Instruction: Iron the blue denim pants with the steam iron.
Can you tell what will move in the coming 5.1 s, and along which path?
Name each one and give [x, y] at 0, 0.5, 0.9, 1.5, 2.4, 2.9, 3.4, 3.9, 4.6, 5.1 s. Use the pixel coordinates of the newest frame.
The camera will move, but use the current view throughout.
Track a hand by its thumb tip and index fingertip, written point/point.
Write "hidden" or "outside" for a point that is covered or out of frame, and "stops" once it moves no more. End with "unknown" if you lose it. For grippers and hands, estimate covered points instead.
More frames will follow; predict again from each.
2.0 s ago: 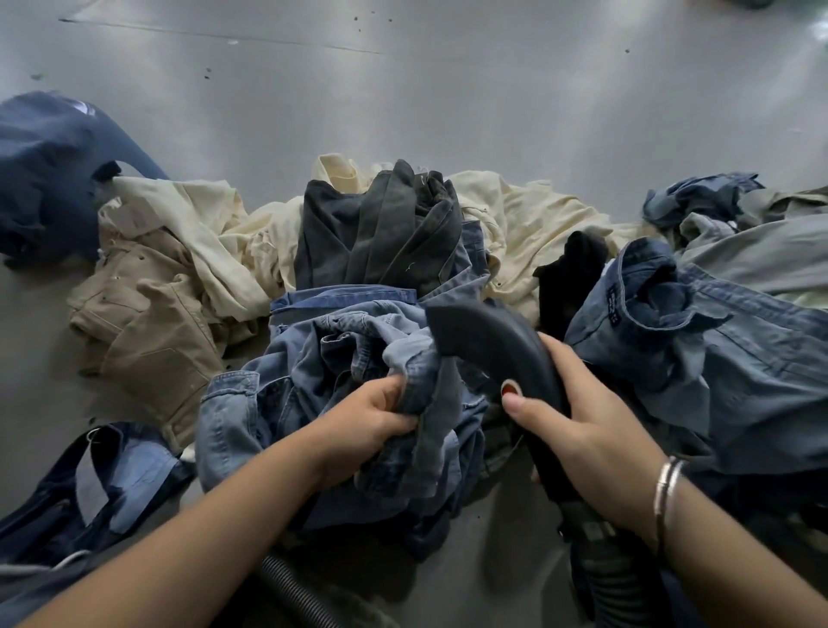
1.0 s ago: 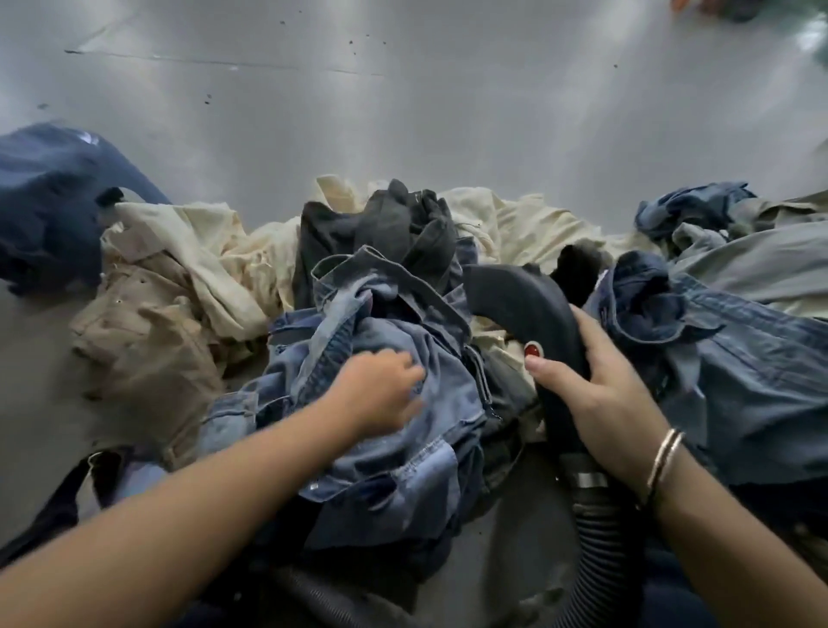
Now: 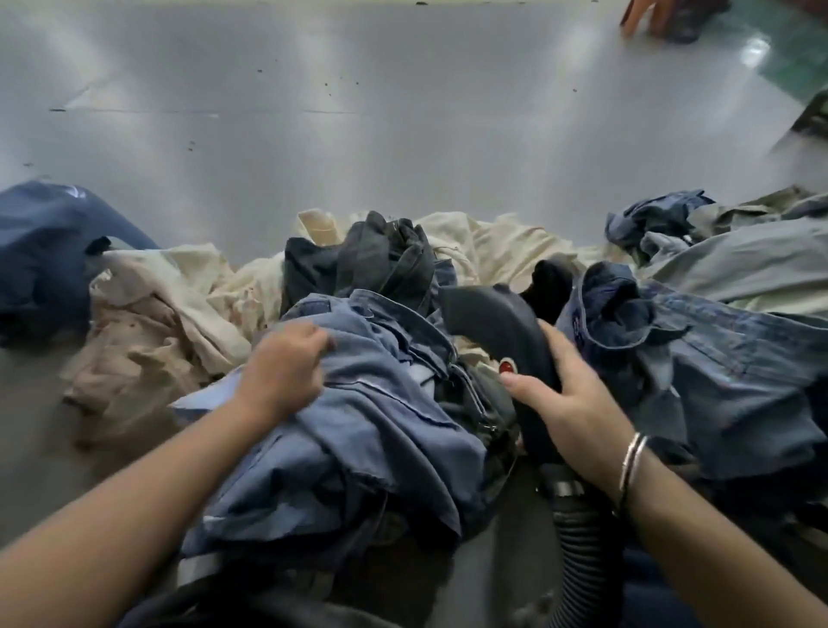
light blue denim pants: [356, 421] [363, 403] [330, 379] [354, 384] [336, 389] [338, 403] [326, 365] [371, 387] [384, 377] [377, 381]
black handheld steam iron with hose: [507, 337] [517, 341] [554, 300] [488, 359] [409, 440] [408, 314] [523, 325] [486, 344] [516, 313] [485, 345]
left hand: [307, 359]/[321, 351] [351, 428]/[359, 418] [312, 207]/[337, 199] [374, 451]/[368, 461] [390, 487]/[388, 467] [397, 510]/[392, 488] [427, 348]/[434, 303] [307, 458]/[277, 426] [332, 303]/[339, 274] [379, 504]/[370, 500]
right hand: [497, 370]/[507, 315] [504, 365]/[515, 313] [544, 327]/[556, 278] [473, 381]/[486, 339] [404, 461]/[407, 417] [399, 328]/[407, 303] [520, 346]/[522, 321] [478, 368]/[492, 326] [508, 340]/[513, 300] [480, 369]/[487, 326]

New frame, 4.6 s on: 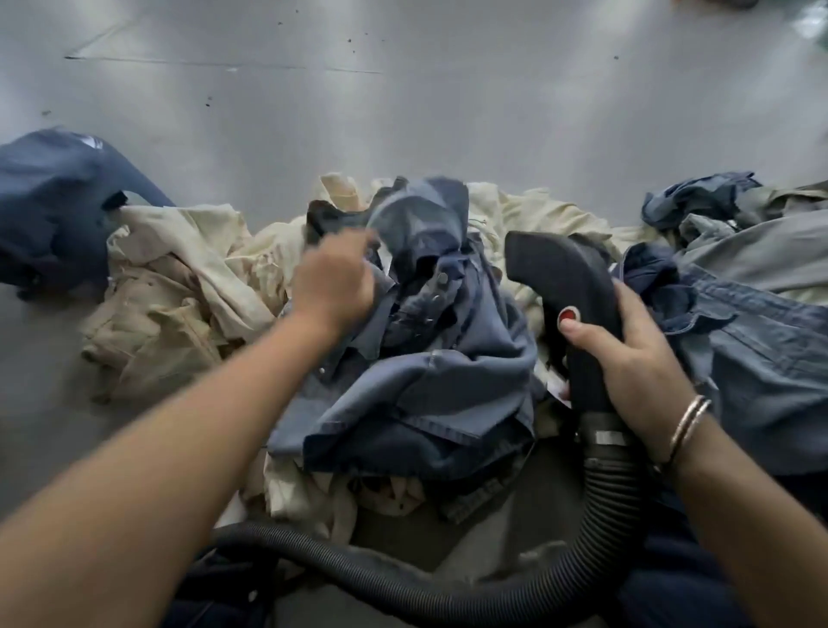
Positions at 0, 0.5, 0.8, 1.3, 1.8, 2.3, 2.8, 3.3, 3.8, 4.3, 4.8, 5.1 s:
light blue denim pants: [414, 350] [401, 354] [404, 349] [406, 351] [403, 361] [407, 361] [391, 362] [398, 363] [398, 359] [396, 354] [428, 364] [420, 353]
black handheld steam iron with hose: [572, 287] [532, 321] [530, 326] [528, 332] [525, 372] [479, 434] [503, 345] [492, 397] [489, 418] [502, 396] [568, 295] [533, 350]
left hand: [364, 268]/[371, 238] [400, 477]/[390, 472] [439, 400]/[419, 401] [377, 386]/[382, 398] [403, 425]/[394, 428] [442, 433]/[456, 414] [428, 428]/[443, 407] [445, 426]/[462, 390] [441, 417]/[453, 380] [432, 402]/[443, 362] [410, 301]/[432, 260] [361, 297]/[346, 275]
right hand: [561, 316]/[570, 273] [525, 346]/[535, 301] [518, 347]/[535, 308] [518, 357]/[528, 314] [514, 397]/[519, 361] [475, 465]/[478, 414] [495, 373]/[499, 335] [480, 423]/[496, 357] [483, 458]/[482, 404] [497, 439]/[495, 385] [552, 325]/[572, 280] [518, 379]/[530, 339]

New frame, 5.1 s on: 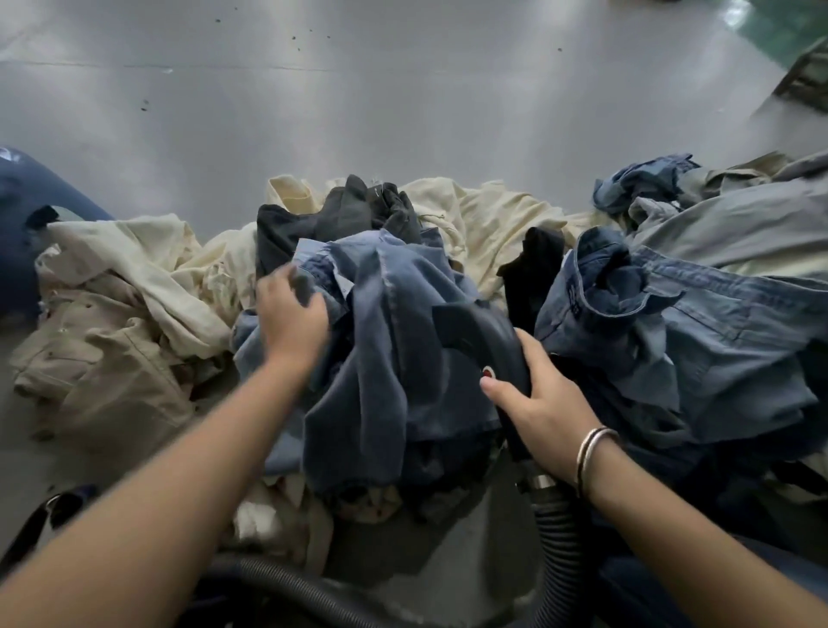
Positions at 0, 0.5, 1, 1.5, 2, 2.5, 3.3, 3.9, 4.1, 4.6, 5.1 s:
light blue denim pants: [382, 356] [376, 356] [359, 352] [367, 362] [347, 352] [351, 353] [375, 360] [374, 379] [367, 383] [369, 372] [348, 388]
black handheld steam iron with hose: [489, 344] [513, 326] [447, 407] [489, 340] [428, 390] [556, 266] [500, 288] [501, 285] [486, 296] [498, 275] [427, 360]
left hand: [314, 302]/[297, 282] [374, 373]/[389, 376] [325, 353]/[371, 363] [270, 340]/[330, 341] [339, 389]/[357, 384] [440, 410]/[441, 411] [319, 286]/[336, 301] [317, 383]/[321, 385] [334, 363]/[346, 375] [269, 297]/[298, 284] [326, 347]/[320, 288]
right hand: [477, 375]/[485, 333] [508, 352]/[514, 312] [448, 458]/[435, 386] [478, 369]/[482, 329] [422, 421]/[413, 365] [546, 294]/[557, 257] [489, 322]/[503, 269] [492, 323]/[508, 268] [476, 335]/[493, 275] [490, 337]/[501, 243] [457, 456]/[449, 319]

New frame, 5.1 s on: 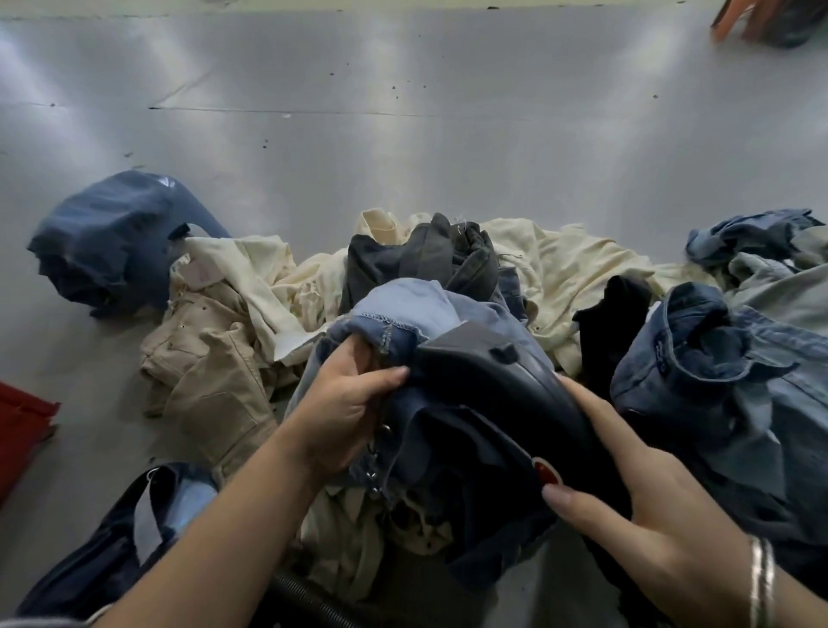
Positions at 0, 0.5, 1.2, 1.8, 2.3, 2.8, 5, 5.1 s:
light blue denim pants: [433, 414] [436, 411] [454, 426] [448, 424] [450, 350] [441, 377] hidden [452, 383]
black handheld steam iron with hose: [524, 401] [653, 304] [552, 345] [550, 347] [652, 292] [546, 364] hidden [629, 308]
left hand: [418, 374]/[418, 320] [394, 379]/[412, 337] [380, 333]/[471, 372] [406, 395]/[427, 388] [459, 240]/[443, 243] [408, 390]/[402, 372] unknown
right hand: [544, 498]/[552, 366] [650, 402]/[661, 291] [567, 462]/[586, 311] [562, 436]/[571, 316] [651, 382]/[675, 280] [544, 426]/[561, 340] unknown

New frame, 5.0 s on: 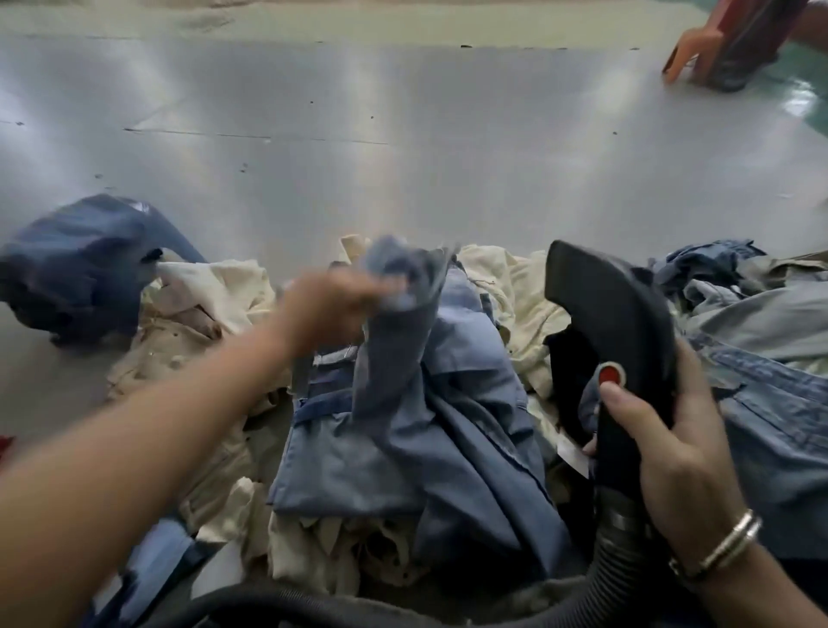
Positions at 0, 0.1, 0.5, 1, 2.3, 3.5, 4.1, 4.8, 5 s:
light blue denim pants: hidden [426, 410] [410, 409] [406, 418] [422, 415] [419, 443] [440, 449] [432, 438] [431, 448]
black handheld steam iron with hose: hidden [581, 344] [510, 381] [520, 380] [544, 382] [538, 350] [559, 313] [586, 343] [535, 400]

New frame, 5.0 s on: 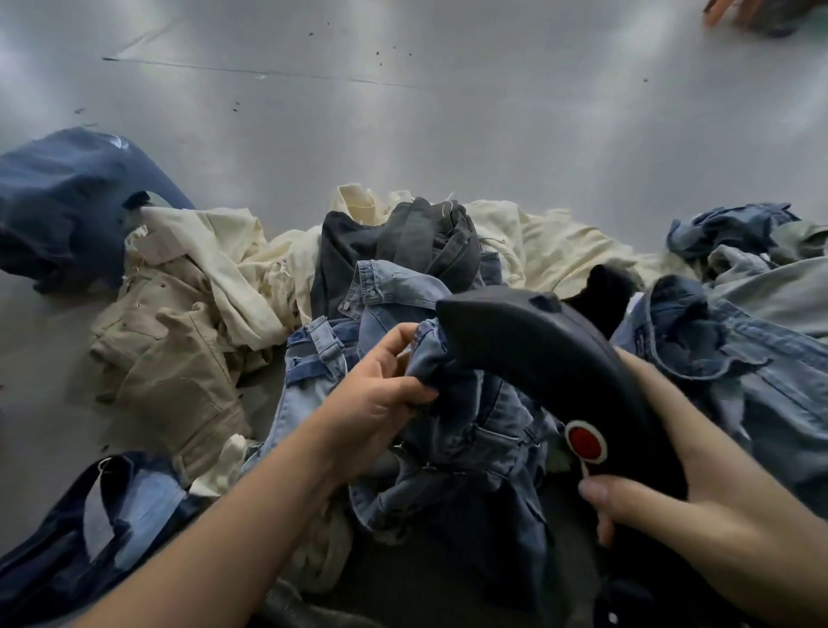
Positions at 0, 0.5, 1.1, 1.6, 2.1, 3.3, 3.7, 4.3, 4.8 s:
light blue denim pants: [433, 421] [442, 420] [434, 414] [440, 417] [439, 448] [435, 432] [442, 430] [436, 426] [424, 405]
black handheld steam iron with hose: [569, 375] [609, 324] [571, 299] [542, 335] [562, 404] [595, 379] [578, 354] [585, 359] [544, 323]
left hand: [433, 404]/[444, 343] [443, 412]/[475, 381] [458, 366]/[483, 370] [476, 413]/[512, 372] [458, 415]/[482, 348] [433, 421]/[448, 352] [434, 433]/[468, 366] [413, 422]/[456, 366] [483, 402]/[490, 399]
right hand: [577, 501]/[591, 341] [568, 404]/[612, 308] [530, 387]/[571, 297] [505, 391]/[539, 313] [588, 534]/[555, 365] [582, 479]/[582, 363] [574, 444]/[557, 345] [580, 463]/[563, 343] [491, 408]/[547, 306]

